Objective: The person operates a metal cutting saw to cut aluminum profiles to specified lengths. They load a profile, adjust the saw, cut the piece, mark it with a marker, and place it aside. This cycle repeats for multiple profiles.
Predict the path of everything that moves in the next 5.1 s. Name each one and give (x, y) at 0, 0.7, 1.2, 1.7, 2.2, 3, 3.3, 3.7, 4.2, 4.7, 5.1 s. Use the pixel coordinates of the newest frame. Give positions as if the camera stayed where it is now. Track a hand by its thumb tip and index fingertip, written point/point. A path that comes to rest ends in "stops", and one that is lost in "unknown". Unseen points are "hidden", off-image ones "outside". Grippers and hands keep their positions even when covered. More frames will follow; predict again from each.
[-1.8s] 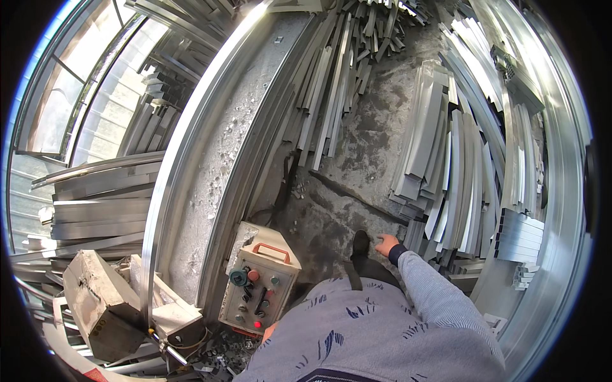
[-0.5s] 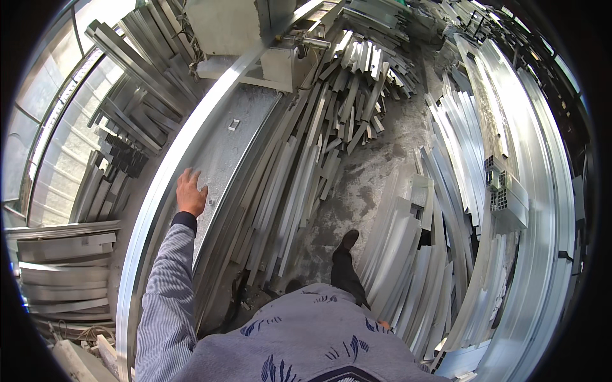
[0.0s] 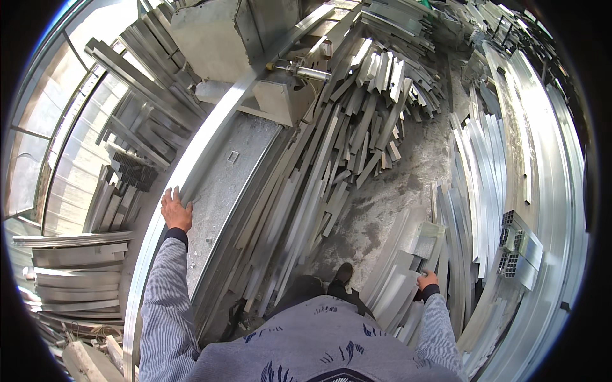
long aluminum profile pair: (170, 196) (184, 220) (201, 238) (195, 233) (161, 233) (147, 271) (131, 289) (108, 299) (105, 291) (151, 255) (128, 365)
short aluminum profile offcut: (316, 17) (316, 17) (308, 26) (327, 26) (397, 120) (290, 231) (293, 232) (293, 237) (289, 231) stops
left hand: (188, 206)/(174, 188) (207, 176)/(185, 162) (203, 184)/(184, 162) (202, 182)/(184, 162) (208, 165)/(184, 154) (164, 253)/(139, 235) (153, 268)/(149, 257) (142, 284)/(141, 279) (142, 273)/(141, 270) (167, 249)/(140, 235) (220, 268)/(199, 255)
right hand: (418, 279)/(421, 271) (371, 69)/(376, 61) (304, 47)/(298, 40) (326, 28)/(325, 31) (396, 131)/(398, 136) (282, 251)/(293, 245) (282, 254)/(287, 253) (278, 263)/(286, 259) (291, 236)/(296, 232) (342, 272)/(345, 266) (367, 263)/(368, 252)

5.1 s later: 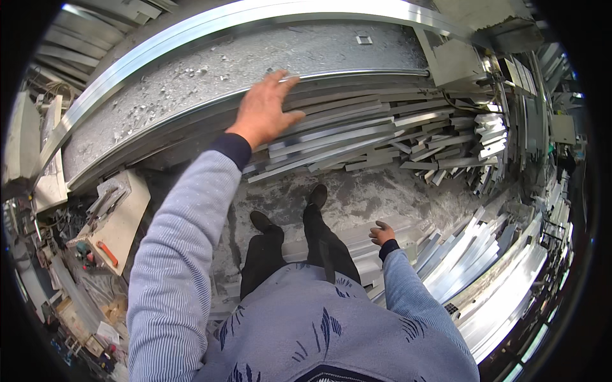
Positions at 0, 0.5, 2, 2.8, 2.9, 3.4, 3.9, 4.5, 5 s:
long aluminum profile pair: (196, 27) (196, 27) (196, 27) (196, 27) (196, 27) (196, 27) (196, 27) (196, 27) (92, 103)
left hand: (296, 113)/(289, 78) (190, 318)/(186, 321) (239, 289)/(239, 286) (218, 306)/(220, 302) (213, 306)/(214, 304) (151, 313)/(153, 311) (96, 267)/(95, 261) (49, 195)/(43, 184) (52, 165)/(43, 149)
right hand: (370, 230)/(375, 222) (331, 198)/(331, 186) (176, 165)/(178, 153) (97, 257)/(94, 249) (99, 257)/(97, 252) (98, 262)/(98, 259) (110, 265)/(106, 255) (115, 262)/(113, 259) (99, 266)/(97, 264)

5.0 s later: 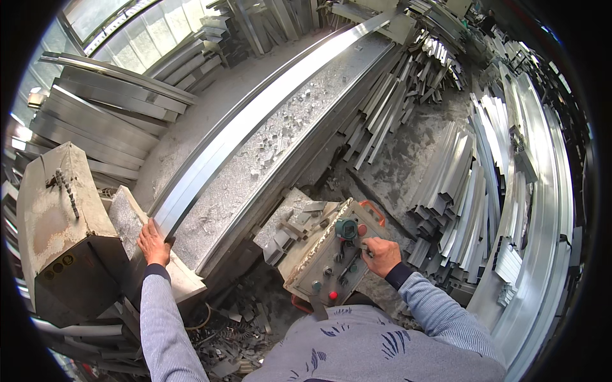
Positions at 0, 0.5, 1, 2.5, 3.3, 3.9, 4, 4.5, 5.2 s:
long aluminum profile pair: (253, 113) (297, 101) (353, 160) outside (459, 278) (396, 260) (404, 249) (394, 158) (343, 170)
left hand: (169, 242)/(148, 218) (180, 285)/(152, 265) outside/(208, 380) unknown
right hand: (364, 252)/(365, 246) (331, 157)/(333, 141) (362, 163)/(330, 154) (441, 321)/(470, 299) (446, 231)/(460, 214) (446, 231)/(419, 221) (446, 201)/(417, 188) (417, 99)/(396, 95) (385, 90)/(368, 88)

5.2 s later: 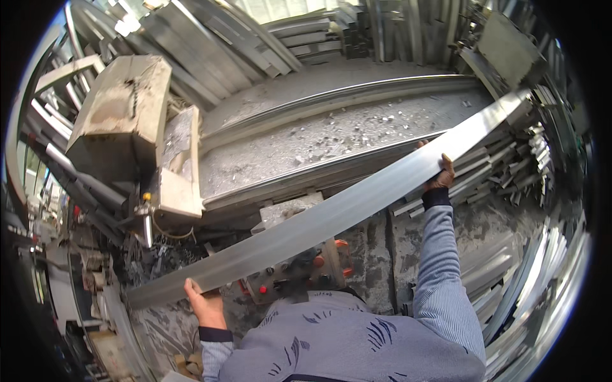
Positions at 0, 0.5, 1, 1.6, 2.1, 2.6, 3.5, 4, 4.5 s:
long aluminum profile pair: (354, 203) (296, 179) (292, 156) (291, 164) stops
black marker pen: hidden (280, 282) (280, 282) (280, 282) (279, 280) (189, 279) (122, 241) (126, 234) (126, 231)
left hand: (186, 278)/(196, 266) (196, 221)/(204, 217) (207, 190)/(221, 191) (193, 271)/(197, 272) (198, 280)/(201, 279) (209, 285)/(212, 278) (139, 263)/(140, 274) (151, 236)/(146, 225) (152, 237)/(147, 226)
right hand: (443, 155)/(430, 145) (388, 199)/(374, 185) (335, 272)/(348, 250) (320, 274)/(322, 264) (308, 283)/(308, 276) (215, 281)/(219, 280) (155, 228)/(159, 234) (148, 231)/(148, 226) (147, 229)/(146, 223)

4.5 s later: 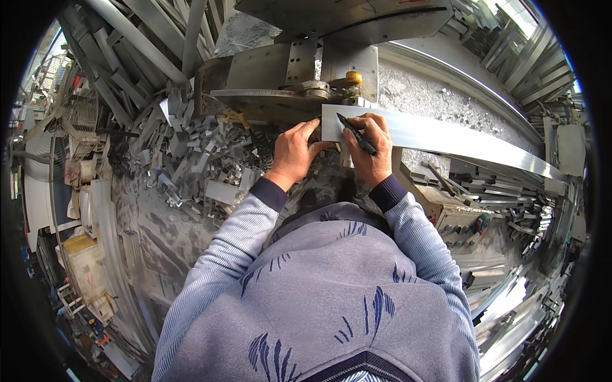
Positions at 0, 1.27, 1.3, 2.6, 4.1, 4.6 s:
black marker pen: (357, 134) (373, 129) (373, 129) (356, 152) (377, 150) (371, 153)
right hand: (348, 133)/(353, 124) (364, 127)/(367, 123) (364, 127)/(368, 123) (347, 149)/(352, 142) (369, 143)/(372, 136) (361, 146)/(365, 139)

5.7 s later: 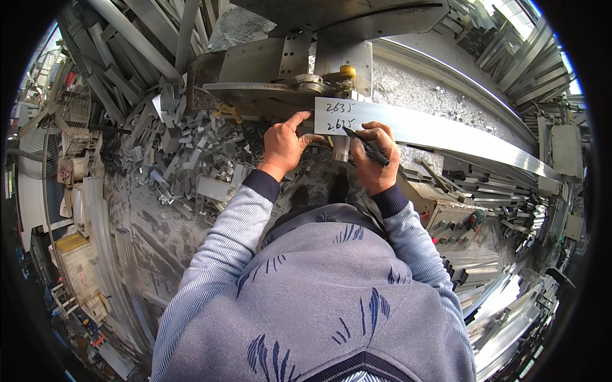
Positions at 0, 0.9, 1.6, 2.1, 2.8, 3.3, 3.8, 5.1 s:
long aluminum profile pair: (464, 137) (464, 137) (464, 137) (464, 137) (464, 137) (464, 137) (464, 137) (494, 150)
black marker pen: (366, 147) (374, 161) (364, 170) (336, 167) (313, 159) (328, 164) (403, 189) (442, 234)
left hand: (323, 138)/(306, 116) (341, 170)/(315, 122) (347, 185)/(350, 163) (328, 159)/(320, 164) (287, 140)/(284, 160) (310, 151)/(298, 167) (389, 173)/(373, 138) (363, 136)/(373, 93)
right hand: (357, 141)/(361, 135) (362, 155)/(360, 156) (351, 173)/(350, 175) (340, 174)/(341, 170) (328, 167)/(325, 159) (343, 175)/(334, 158) (402, 201)/(406, 180) (444, 237)/(448, 240)

